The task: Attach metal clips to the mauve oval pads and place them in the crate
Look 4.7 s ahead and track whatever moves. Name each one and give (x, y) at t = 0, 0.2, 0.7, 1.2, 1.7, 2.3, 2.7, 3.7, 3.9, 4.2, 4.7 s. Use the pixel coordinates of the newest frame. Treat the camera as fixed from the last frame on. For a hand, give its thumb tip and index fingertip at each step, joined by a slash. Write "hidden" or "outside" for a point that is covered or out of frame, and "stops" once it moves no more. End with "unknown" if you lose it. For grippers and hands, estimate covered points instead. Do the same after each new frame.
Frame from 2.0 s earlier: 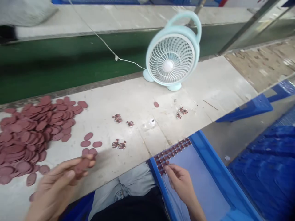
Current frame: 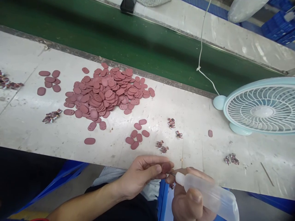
clear plastic glue bottle: (207, 195) (212, 198) (224, 186) (202, 150) stops
mauve oval pad: (166, 167) (166, 167) (164, 167) (149, 154) (149, 157) (158, 166) (160, 166) (165, 165) (184, 171) (208, 192) (177, 191)
metal clip with mauve tab: (164, 149) (164, 149) (164, 149) (164, 149) (173, 154) (164, 165) (165, 165) (169, 162) (189, 170) (212, 193) (177, 190)
left hand: (162, 166)/(168, 160) (162, 166)/(168, 160) (161, 166)/(167, 159) (145, 153)/(151, 148) (146, 156)/(152, 150) (155, 168)/(157, 162) (157, 167)/(157, 171) (158, 165)/(161, 166) (149, 148)/(153, 142) (149, 138)/(150, 135) (152, 137)/(154, 132)
right hand: (195, 187)/(189, 173) (201, 188)/(194, 176) (223, 183)/(211, 170) (204, 160)/(196, 154) (171, 157)/(172, 157) (163, 173)/(162, 160) (165, 172)/(163, 160) (171, 168)/(170, 161) (191, 175)/(190, 169) (212, 197)/(212, 193) (178, 191)/(178, 190)

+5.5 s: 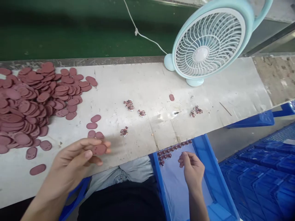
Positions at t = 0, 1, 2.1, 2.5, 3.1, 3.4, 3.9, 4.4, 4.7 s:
clear plastic glue bottle: (165, 116) (159, 163) (162, 166) (173, 138) (164, 121) stops
mauve oval pad: (100, 149) (121, 159) (117, 160) (115, 159) (95, 154) (97, 154) (104, 159) (107, 158) (108, 156)
metal clip with mauve tab: (124, 131) (124, 131) (124, 131) (124, 131) (124, 131) (124, 130) (114, 153) (114, 152) (114, 151)
left hand: (97, 147)/(101, 142) (117, 161)/(120, 150) (115, 163)/(120, 151) (113, 161)/(117, 151) (90, 158)/(94, 149) (93, 157)/(96, 149) (105, 163)/(103, 155) (109, 163)/(107, 163) (109, 161)/(108, 162)
right hand: (183, 153)/(180, 156) (144, 166)/(145, 150) (140, 171)/(145, 152) (167, 137)/(155, 132) (123, 134)/(129, 136) (118, 134)/(124, 134) (112, 159)/(107, 154) (112, 160)/(107, 154) (112, 158)/(107, 151)

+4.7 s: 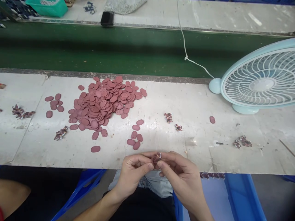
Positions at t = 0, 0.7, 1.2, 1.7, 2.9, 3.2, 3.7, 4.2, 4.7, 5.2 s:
clear plastic glue bottle: (201, 142) (201, 142) (201, 142) (201, 142) (201, 142) (201, 142) (203, 140) (201, 169) (206, 182) (199, 182)
mauve oval pad: (155, 160) (157, 161) (158, 161) (205, 174) (188, 189) (191, 187) hidden hidden hidden hidden
mauve oval pad: (140, 122) (140, 122) (140, 122) (142, 123) (147, 134) (140, 141) (160, 165) (158, 162) (161, 165) (160, 164)
metal clip with mauve tab: (159, 156) (160, 157) (161, 157) (212, 176) (188, 188) (191, 187) hidden hidden hidden hidden
left hand: (153, 164)/(153, 164) (154, 167)/(155, 166) (156, 168)/(157, 166) (141, 124)/(144, 124) (147, 135)/(149, 129) (141, 140)/(142, 133) (156, 164)/(159, 156) (155, 155)/(160, 154) (159, 169)/(164, 156) (158, 169)/(162, 156)
right hand: (159, 163)/(156, 155) (161, 164)/(159, 157) (162, 164)/(161, 157) (213, 179)/(214, 175) (187, 187)/(188, 187) (202, 186)/(201, 189) (213, 137)/(204, 134) (208, 172)/(185, 157) (196, 181)/(191, 165) (177, 176)/(174, 149)

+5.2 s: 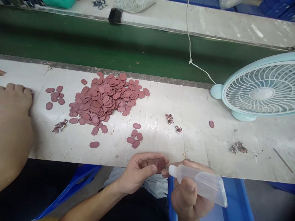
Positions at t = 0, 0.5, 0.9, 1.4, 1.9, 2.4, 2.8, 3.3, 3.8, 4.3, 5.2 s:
clear plastic glue bottle: (199, 182) (205, 186) (202, 185) (202, 146) (207, 145) stops
mauve oval pad: (160, 163) (159, 164) (160, 164) (154, 160) (147, 163) (146, 162) (149, 161) (152, 165) (152, 162) (166, 164) (191, 194)
metal clip with mauve tab: (178, 129) (178, 129) (178, 129) (178, 129) (175, 136) (172, 143) (170, 164) (158, 165) (157, 160) (173, 163) (192, 195)
metal clip with mauve tab: (169, 117) (169, 117) (169, 117) (169, 117) (167, 116) (164, 131) stops
left hand: (158, 167)/(163, 156) (158, 166)/(163, 156) (158, 166)/(163, 157) (152, 161)/(157, 152) (144, 163)/(150, 154) (145, 162)/(150, 154) (148, 164)/(151, 154) (151, 169)/(151, 160) (150, 165)/(149, 170) (148, 163)/(150, 157) (129, 149)/(131, 143)
right hand: (179, 175)/(175, 149) (193, 179)/(192, 166) (186, 178)/(188, 165) (217, 144)/(209, 138) (161, 131)/(164, 117) (170, 145)/(172, 138) (170, 163)/(167, 160) (158, 169)/(155, 162) (156, 165)/(154, 161) (175, 166)/(173, 161) (192, 193)/(192, 194)

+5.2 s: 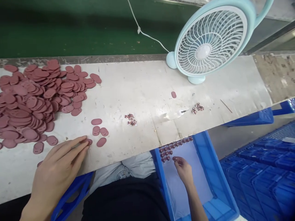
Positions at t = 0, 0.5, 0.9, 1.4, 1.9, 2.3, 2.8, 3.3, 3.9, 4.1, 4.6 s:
clear plastic glue bottle: (171, 115) (171, 115) (171, 115) (171, 115) (171, 139) (165, 152) (165, 151) (169, 145) (175, 138) (166, 120) (167, 117)
mauve oval pad: (88, 142) (77, 142) (66, 147) (95, 168) (119, 155) (122, 154) (121, 153) (121, 154) (120, 153) (114, 152) (102, 150)
left hand: (90, 150)/(92, 143) (82, 144)/(79, 137) (74, 148)/(73, 137) (93, 167)/(101, 153) (119, 158)/(119, 146) (120, 159)/(121, 148) (119, 158)/(120, 147) (118, 158)/(121, 148) (119, 157)/(120, 147) (113, 155)/(115, 147) (101, 152)/(102, 144)
right hand: (174, 158)/(175, 159) (172, 158)/(174, 156) (175, 155)/(177, 156) (184, 121)/(163, 118) (170, 140)/(155, 135) (145, 156)/(148, 143) (143, 152)/(146, 142) unknown

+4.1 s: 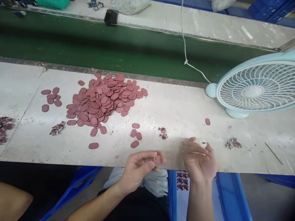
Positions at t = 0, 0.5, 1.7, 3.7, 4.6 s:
mauve oval pad: (157, 160) (147, 153) (157, 162) (191, 183) (193, 181)
mauve oval pad: (136, 126) (136, 126) (136, 126) (137, 122) (135, 133)
metal clip with mauve tab: (164, 136) (164, 137) (162, 159) (191, 183) (193, 181)
left hand: (154, 162)/(157, 155) (145, 155)/(146, 148) (155, 167)/(154, 165) (141, 123)/(138, 127) (137, 134)/(140, 129)
right hand: (208, 144)/(200, 137) (162, 141)/(163, 135) (161, 165)/(159, 158) (191, 183)/(192, 183) (209, 182)/(207, 185)

